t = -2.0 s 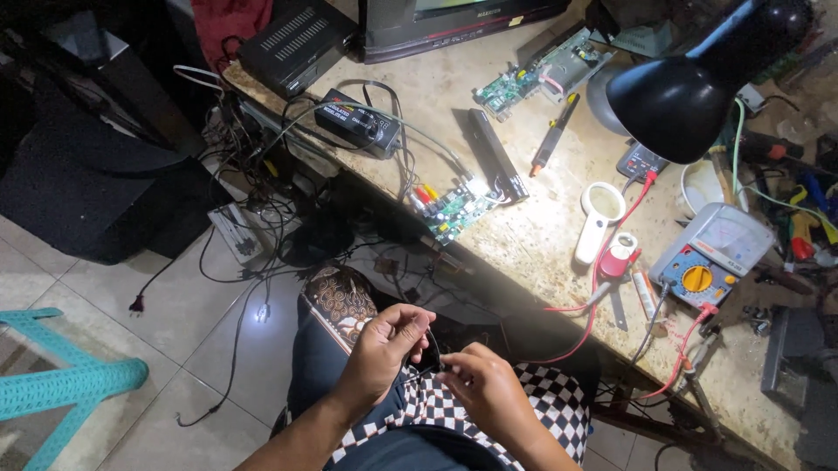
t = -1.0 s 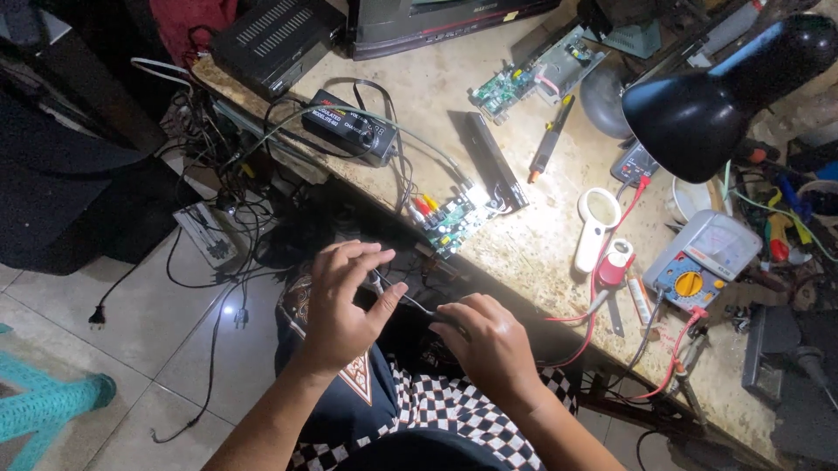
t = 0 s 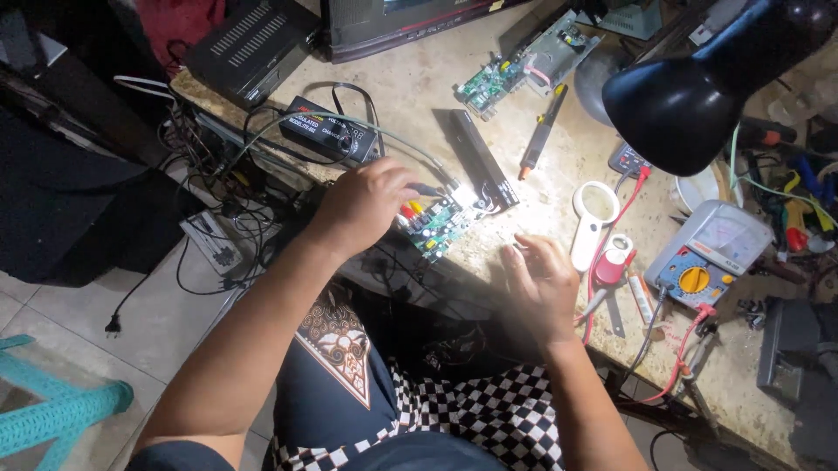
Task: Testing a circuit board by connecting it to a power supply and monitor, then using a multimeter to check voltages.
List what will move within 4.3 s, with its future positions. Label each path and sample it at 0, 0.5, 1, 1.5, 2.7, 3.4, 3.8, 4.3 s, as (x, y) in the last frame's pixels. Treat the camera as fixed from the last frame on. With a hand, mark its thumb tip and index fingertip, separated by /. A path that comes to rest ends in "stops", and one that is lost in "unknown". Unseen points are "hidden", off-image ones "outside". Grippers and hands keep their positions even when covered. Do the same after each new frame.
left hand: (417, 192)/(422, 182) (428, 187)/(429, 176) (429, 190)/(421, 189) (429, 188)/(423, 185) (436, 179)/(429, 188) (443, 180)/(439, 185) (439, 177)/(432, 184) (454, 184)/(448, 197)

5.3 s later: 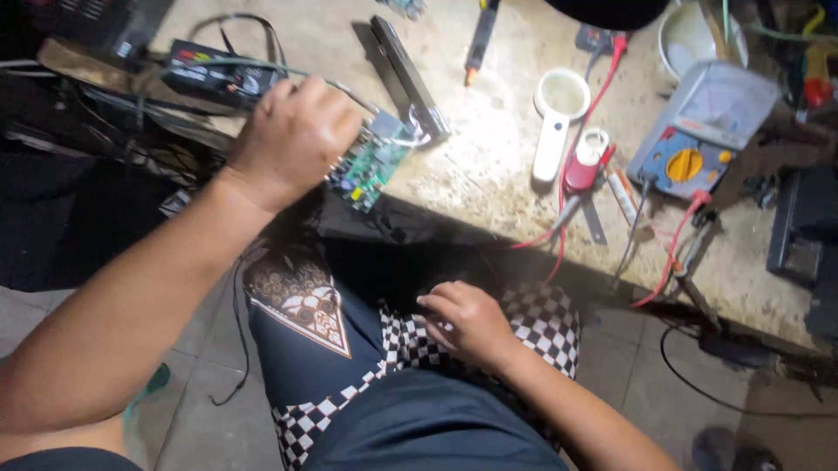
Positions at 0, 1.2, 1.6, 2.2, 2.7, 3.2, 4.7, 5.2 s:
short black jumper wire with alligator clip: hidden (271, 229) (293, 338) (322, 347) (335, 323) (339, 314) hidden hidden
gray multimeter probe with lead: (566, 213) (566, 213) (566, 213) (566, 213) (566, 213) (566, 213) hidden (168, 469)
left hand: (333, 116)/(342, 120) (274, 230)/(294, 216) (308, 335)/(243, 315) (326, 353)/(333, 347) (338, 323)/(351, 322) (334, 301)/(351, 325) (354, 445)/outside (243, 338)/(246, 352)
right hand: (420, 317)/(420, 302) (477, 338)/(478, 321) (437, 327)/(447, 321) (467, 270)/(460, 266) (460, 251)/(464, 271) (435, 259)/(436, 259) (458, 363)/(459, 307) (540, 74)/(524, 103)

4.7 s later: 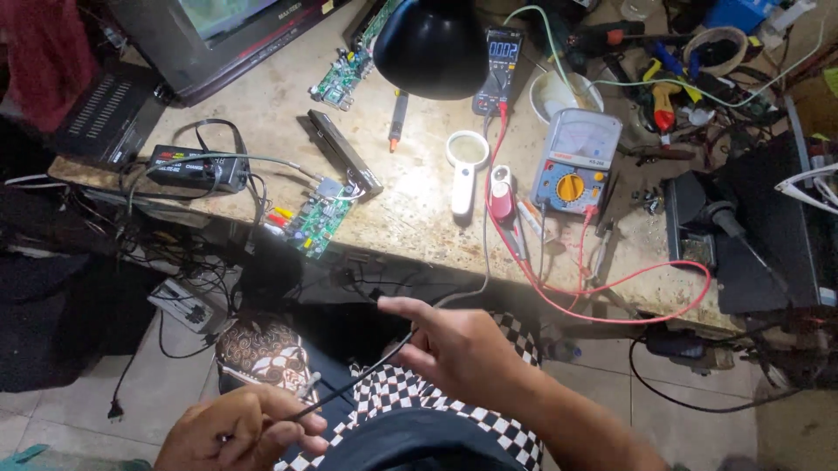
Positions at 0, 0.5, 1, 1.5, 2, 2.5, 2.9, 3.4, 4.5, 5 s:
short black jumper wire with alligator clip: hidden hidden (204, 144) (222, 50) (275, 82) (274, 87) (277, 90) (288, 92) (292, 112) (292, 97)
gray multimeter probe with lead: hidden (164, 440) (280, 154) (321, 133) (336, 111) (336, 116) (333, 114) (350, 155) (351, 127) (357, 132)
left hand: (297, 423)/(283, 455) (208, 354)/(212, 368) (210, 47)/(182, 60) (262, 58)/(230, 73) (288, 81)/(283, 63) (276, 84)/(273, 76) (283, 90)/(279, 83) (290, 87)/(289, 81) (283, 104)/(289, 127) (287, 97)/(288, 96)
right hand: (395, 357)/(384, 304) (434, 130)/(432, 152) (334, 108)/(323, 87) (310, 137)/(309, 142) (356, 96)/(348, 100) (350, 102)/(346, 105) (346, 97)/(340, 101) (364, 135)/(353, 132) (304, 117)/(306, 120) (316, 137)/(316, 141)

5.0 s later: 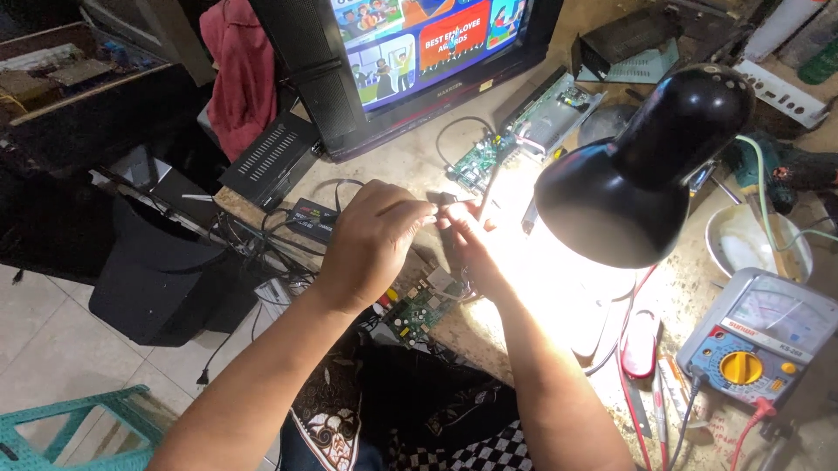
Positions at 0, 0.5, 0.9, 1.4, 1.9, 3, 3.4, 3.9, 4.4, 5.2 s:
short black jumper wire with alligator clip: (432, 212) (427, 218) (426, 214) (410, 199) (407, 196) (407, 194) (413, 192) (412, 191) (462, 184) (479, 190)
gray multimeter probe with lead: (479, 212) (476, 209) (473, 206) (464, 197) (452, 201) (450, 201) (452, 200) (451, 198) (493, 186) (506, 191)
left hand: (427, 212)/(428, 210) (426, 216)/(424, 220) (423, 208)/(429, 227) (404, 208)/(411, 201) (406, 204)/(411, 200) (411, 201)/(411, 196) (420, 202)/(417, 198) (419, 197)/(415, 191) (469, 189)/(464, 182) (469, 195)/(467, 196)
right hand: (441, 229)/(438, 227) (441, 214)/(449, 234) (468, 214)/(458, 222) (489, 203)/(476, 200) (480, 204)/(466, 196) (477, 209)/(463, 197) (482, 208)/(467, 195) (470, 207)/(447, 210) (472, 181)/(468, 169) (487, 185)/(471, 185)

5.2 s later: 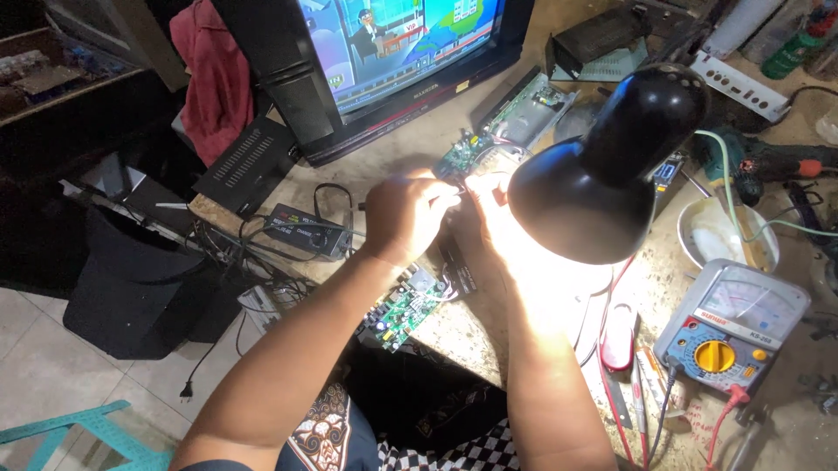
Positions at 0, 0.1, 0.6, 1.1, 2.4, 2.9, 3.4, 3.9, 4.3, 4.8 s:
short black jumper wire with alligator clip: (460, 191) (460, 191) (455, 190) (445, 205) (374, 216) (358, 241) (345, 271) (374, 248) (404, 239) (419, 229)
gray multimeter probe with lead: (487, 191) (487, 191) (483, 187) (469, 196) (388, 200) (357, 216) (350, 234) (357, 220) (404, 207) (422, 203)
left hand: (450, 197)/(448, 198) (450, 193)/(446, 199) (441, 191)/(439, 195) (432, 210)/(435, 212) (375, 211)/(380, 206) (368, 248)/(371, 239) (385, 292)/(380, 285) (407, 266)/(403, 259) (427, 249)/(416, 244) (441, 255)/(417, 227)
right hand: (468, 186)/(452, 186) (467, 183)/(449, 183) (478, 187)/(473, 190) (469, 193)/(469, 192) (438, 254)/(458, 242) (447, 268)/(453, 233) (445, 270)/(455, 240) (470, 258)/(476, 229) (444, 268)/(454, 258) (433, 270)/(442, 259)

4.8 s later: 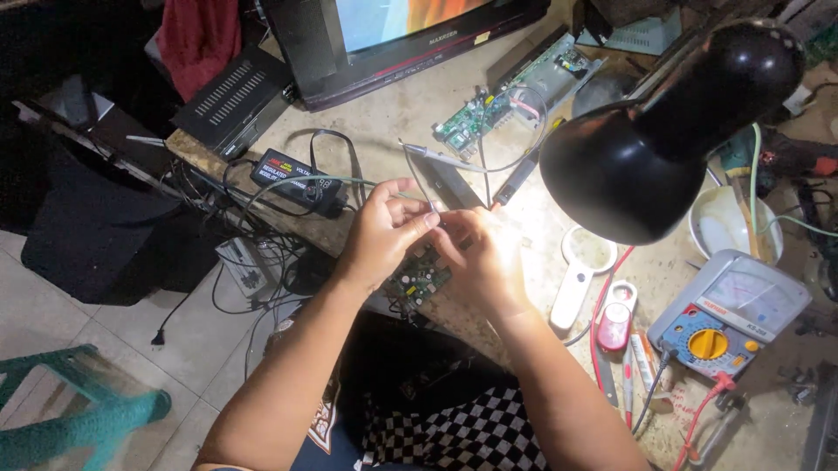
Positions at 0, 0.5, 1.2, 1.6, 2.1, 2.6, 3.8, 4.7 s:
left hand: (443, 218)/(418, 186) (433, 230)/(440, 219) (428, 217)/(435, 209) (431, 211)/(437, 206) (434, 211)/(441, 212) (430, 222)/(432, 217) (438, 232)/(430, 229) (428, 230)/(426, 222)
right hand: (433, 233)/(443, 222) (425, 248)/(437, 229) (467, 214)/(478, 206) (443, 231)/(450, 226) (452, 225)/(448, 231) (483, 202)/(481, 204) (460, 254)/(453, 246) (458, 251)/(453, 241)

